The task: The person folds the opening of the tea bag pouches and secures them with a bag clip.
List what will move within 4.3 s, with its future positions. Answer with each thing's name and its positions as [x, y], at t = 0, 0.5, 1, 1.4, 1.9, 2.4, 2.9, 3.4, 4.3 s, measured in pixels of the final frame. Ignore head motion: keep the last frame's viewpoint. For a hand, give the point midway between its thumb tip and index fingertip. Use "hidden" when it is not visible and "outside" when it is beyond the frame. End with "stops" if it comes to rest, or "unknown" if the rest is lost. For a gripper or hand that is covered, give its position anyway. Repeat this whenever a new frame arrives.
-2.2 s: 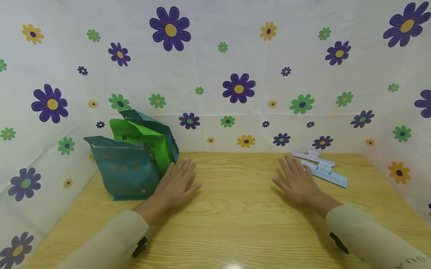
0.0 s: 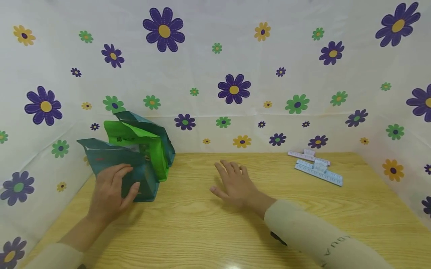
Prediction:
teal tea pouch: [121, 170] [121, 170] [121, 170] [121, 170] [123, 172] [129, 172] [138, 172] [151, 172] [168, 173]
left hand: [133, 172] [117, 174] [98, 174] [96, 172] [108, 173] [115, 174] [123, 174] [135, 175] [151, 176]
right hand: [207, 172] [192, 175] [182, 177] [173, 182] [164, 187] [168, 186] [170, 186] [176, 184] [190, 183]

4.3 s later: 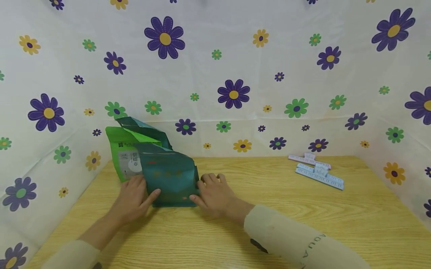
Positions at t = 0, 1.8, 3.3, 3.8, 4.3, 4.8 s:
teal tea pouch: [169, 177] hidden [244, 167] stops

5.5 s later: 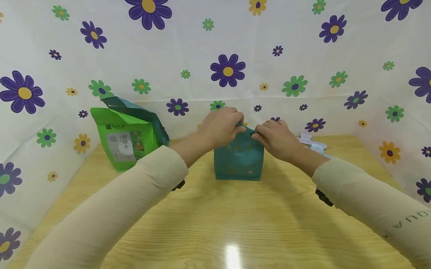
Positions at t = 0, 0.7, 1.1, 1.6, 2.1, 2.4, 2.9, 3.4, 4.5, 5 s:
light blue bag clip: [316, 157] [316, 157] [312, 156] [311, 156] [292, 133] [286, 133] [279, 137] [266, 136] [249, 130] [251, 131]
left hand: [234, 129] [234, 130] [234, 130] [235, 131] [234, 131] [235, 131] [235, 131] [237, 126] [219, 123] [214, 145]
right hand: [247, 138] [296, 144] [303, 152] [296, 151] [282, 131] [279, 130] [272, 135] [260, 131] [252, 136] [252, 147]

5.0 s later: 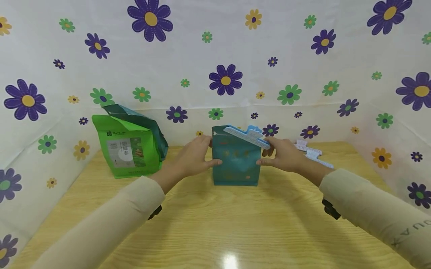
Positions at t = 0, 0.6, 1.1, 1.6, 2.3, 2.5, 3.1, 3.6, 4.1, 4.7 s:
teal tea pouch: [236, 157] [236, 150] [236, 141] [235, 134] stops
light blue bag clip: [248, 137] [248, 130] [246, 122] [244, 115] stops
light blue bag clip: [314, 158] [314, 158] [314, 158] [314, 158] [314, 158] [314, 158] [314, 158] [314, 158] [317, 158] [315, 167]
left hand: [212, 151] [214, 148] [211, 145] [209, 146] [198, 144] [192, 145] [168, 149] [140, 150] [108, 144] [103, 146]
right hand: [249, 153] [251, 148] [249, 151] [246, 151] [254, 149] [261, 149] [288, 150] [307, 156] [315, 165] [312, 174]

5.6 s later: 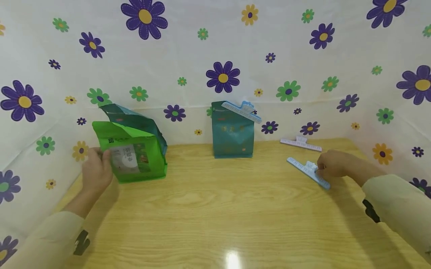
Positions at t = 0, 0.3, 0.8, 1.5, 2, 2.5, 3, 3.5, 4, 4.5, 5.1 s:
bright green tea pouch: [132, 153] [137, 154] [148, 157] [166, 160] [179, 163] [193, 165] [209, 166] [222, 168] stops
left hand: [106, 150] [111, 150] [124, 152] [140, 153] [153, 154] [167, 156] [182, 159] [195, 161] [194, 129] [220, 139] [219, 147]
right hand: [306, 172] [303, 165] [296, 158] [284, 154] [273, 152] [261, 148] [244, 146] [237, 146] [234, 150] [234, 152] [260, 148]

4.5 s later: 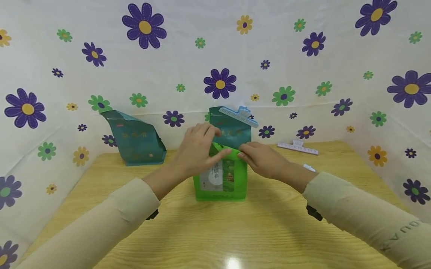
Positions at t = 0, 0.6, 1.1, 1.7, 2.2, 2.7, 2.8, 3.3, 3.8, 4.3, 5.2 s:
bright green tea pouch: [221, 173] [220, 173] [220, 175] [220, 174] [220, 175] [220, 175] [220, 175] [220, 174] [220, 172] [221, 170] [232, 150]
light blue bag clip: [309, 169] [309, 169] [305, 175] [292, 162] [265, 146] [254, 156] [249, 156] [231, 152] [226, 148] [230, 147] [242, 129]
left hand: [218, 143] [217, 151] [216, 154] [216, 153] [216, 153] [216, 152] [216, 150] [217, 145] [198, 144] [200, 166] [209, 147]
right hand: [231, 155] [257, 151] [294, 168] [279, 155] [261, 142] [252, 150] [249, 150] [232, 146] [231, 150] [234, 167] [245, 150]

